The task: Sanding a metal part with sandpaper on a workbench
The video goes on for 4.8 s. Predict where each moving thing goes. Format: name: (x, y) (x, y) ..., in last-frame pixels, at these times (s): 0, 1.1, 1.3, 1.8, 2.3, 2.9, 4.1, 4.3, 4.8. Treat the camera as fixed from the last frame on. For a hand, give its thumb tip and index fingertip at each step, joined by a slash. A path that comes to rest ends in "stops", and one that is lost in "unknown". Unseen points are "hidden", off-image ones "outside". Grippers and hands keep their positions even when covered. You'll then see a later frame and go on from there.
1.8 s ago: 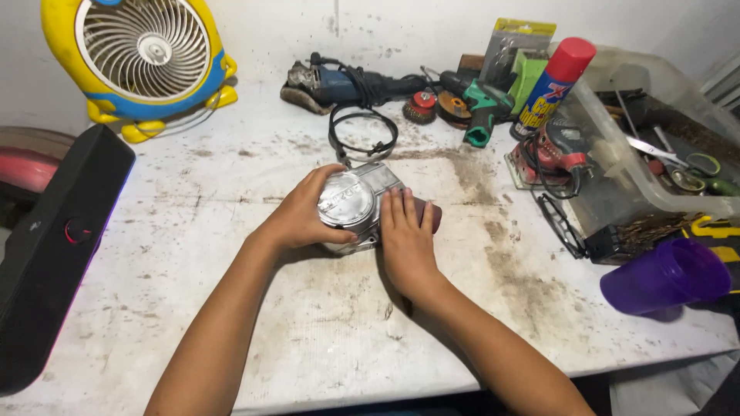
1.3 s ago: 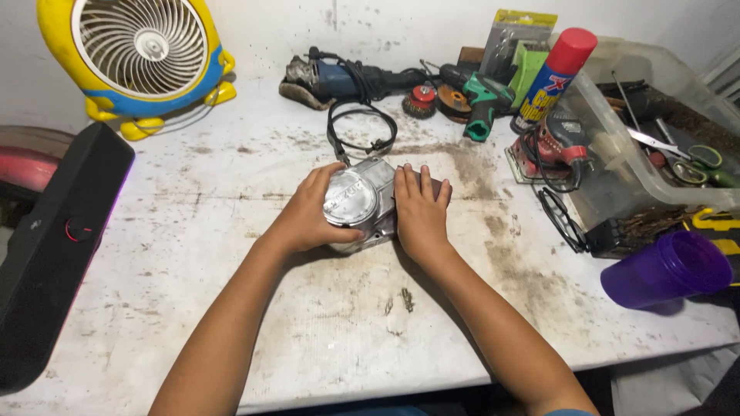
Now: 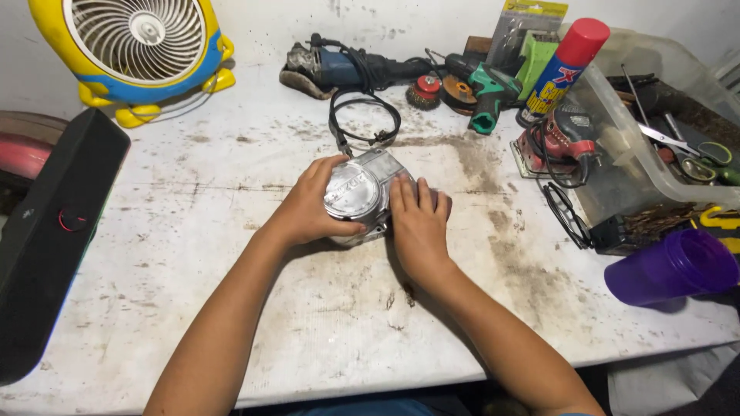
folded maroon sandpaper: (432, 200) (443, 188) (436, 191) (424, 184) (423, 182) (433, 173) (423, 179) (410, 195) (424, 186)
left hand: (362, 233)/(347, 159) (362, 232)/(349, 160) (362, 233)/(348, 160) (365, 232)/(349, 161) (356, 233)/(349, 163) (362, 243)/(347, 187) (360, 236)/(343, 182) (361, 234)/(343, 182) (381, 236)/(354, 185)
right hand: (406, 218)/(395, 182) (457, 178)/(449, 170) (431, 170)/(432, 173) (403, 168)/(423, 172) (401, 170)/(421, 172) (415, 162)/(437, 167) (400, 170)/(427, 180) (386, 183)/(414, 192) (405, 172)/(428, 188)

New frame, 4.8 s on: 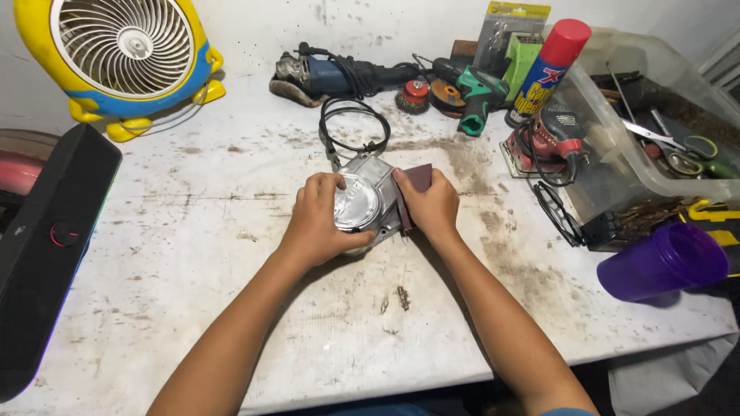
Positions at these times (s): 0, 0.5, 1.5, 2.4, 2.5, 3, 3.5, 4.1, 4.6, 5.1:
folded maroon sandpaper: (414, 187) (405, 196) (409, 192) (411, 202) (412, 202) (402, 207) (402, 200) (400, 188) (397, 187) (399, 180)
right hand: (394, 174)/(418, 189) (383, 181)/(408, 190) (387, 179)/(414, 191) (391, 189)/(413, 201) (392, 192)/(411, 204) (383, 193)/(404, 210) (383, 186)/(409, 198) (382, 178)/(410, 188) (381, 175)/(406, 187) (384, 171)/(409, 181)

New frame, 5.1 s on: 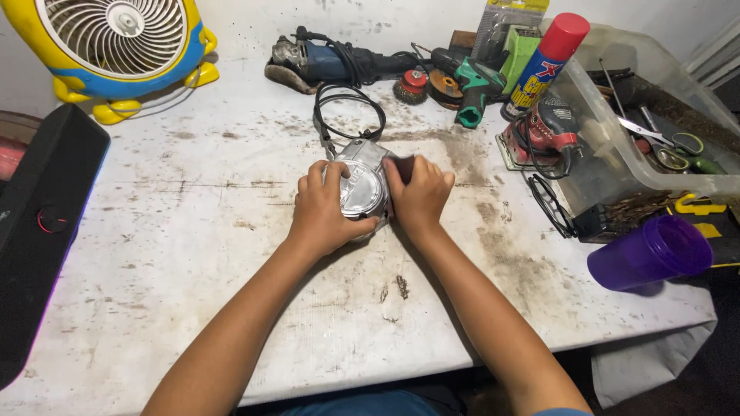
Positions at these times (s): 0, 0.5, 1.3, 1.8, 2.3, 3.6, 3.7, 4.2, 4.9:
folded maroon sandpaper: (400, 172) (399, 165) (399, 172) (399, 179) (398, 181) (392, 151) (394, 159) (396, 161) (397, 185)
right hand: (385, 163)/(409, 173) (383, 159)/(408, 168) (381, 163)/(404, 173) (380, 170)/(404, 180) (380, 171)/(403, 183) (374, 147)/(398, 156) (377, 154)/(401, 163) (377, 156)/(401, 165) (383, 175)/(403, 186)

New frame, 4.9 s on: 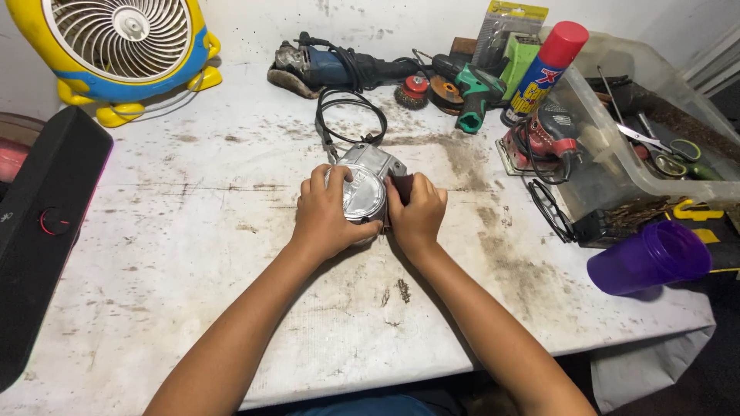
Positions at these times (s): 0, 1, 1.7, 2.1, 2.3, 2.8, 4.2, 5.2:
silver metal engine cover: (367, 188) (368, 189) (370, 189) (357, 199) (348, 198) (340, 194) (359, 193) (356, 187)
folded maroon sandpaper: (400, 188) (401, 186) (430, 171) (420, 165) (416, 176) (407, 181) (411, 181) (402, 174)
left hand: (383, 226)/(349, 180) (381, 226)/(349, 180) (379, 227)/(349, 180) (340, 240)/(325, 178) (327, 233)/(312, 171) (312, 213)/(302, 151) (359, 225)/(336, 162) (356, 217)/(334, 160)
right hand: (386, 179)/(406, 190) (389, 185)/(407, 191) (410, 174)/(431, 175) (401, 156)/(416, 158) (396, 169)/(412, 169) (387, 178)/(404, 180) (393, 174)/(410, 183) (381, 176)/(407, 178)

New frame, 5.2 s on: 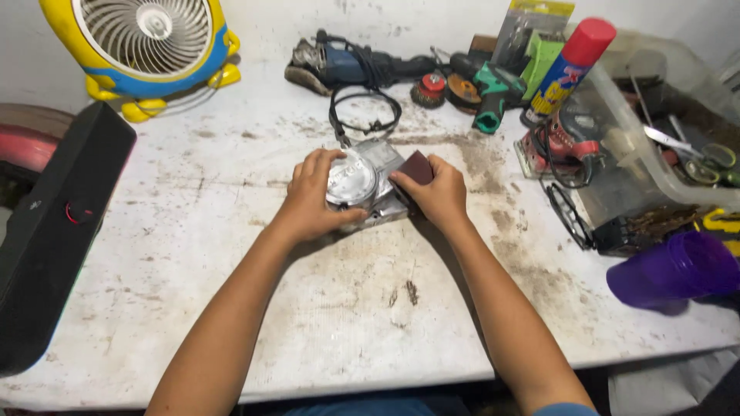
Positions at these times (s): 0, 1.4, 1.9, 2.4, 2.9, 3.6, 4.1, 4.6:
folded maroon sandpaper: (413, 173) (400, 183) (409, 180) (410, 184) (405, 193) (409, 188) (417, 174) (410, 188)
right hand: (392, 175)/(418, 178) (378, 192)/(403, 192) (385, 183)/(407, 187) (386, 182)/(407, 186) (382, 181)/(405, 193) (387, 177)/(407, 191) (397, 163)/(415, 178) (386, 178)/(405, 191)

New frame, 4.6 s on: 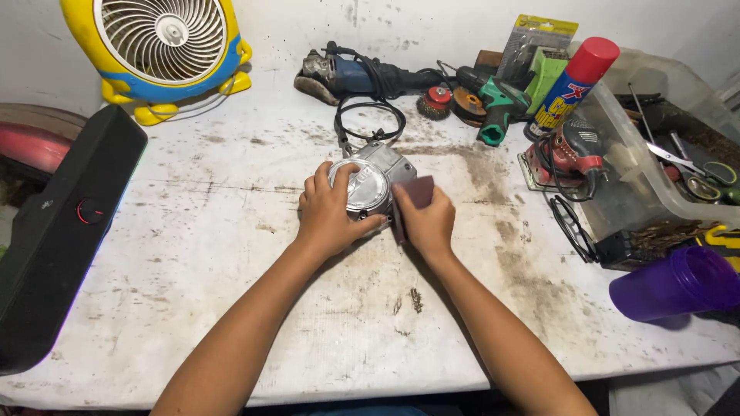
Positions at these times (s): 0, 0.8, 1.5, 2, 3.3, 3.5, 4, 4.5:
silver metal engine cover: (373, 188) (373, 191) (368, 193) (377, 203) (380, 203) (376, 206) (382, 205) (376, 204)
folded maroon sandpaper: (415, 198) (420, 192) (414, 188) (424, 182) (427, 176) (418, 187) (431, 179) (416, 190)
left hand: (382, 221)/(356, 169) (381, 223)/(355, 170) (362, 229)/(350, 176) (381, 243)/(362, 187) (384, 244)/(365, 183) (384, 243)/(363, 175) stops
right hand: (391, 188)/(411, 200) (397, 184)/(416, 193) (390, 183)/(411, 195) (401, 173)/(425, 185) (408, 167)/(429, 183) (398, 178)/(420, 192) (411, 168)/(430, 184) (395, 179)/(415, 191)

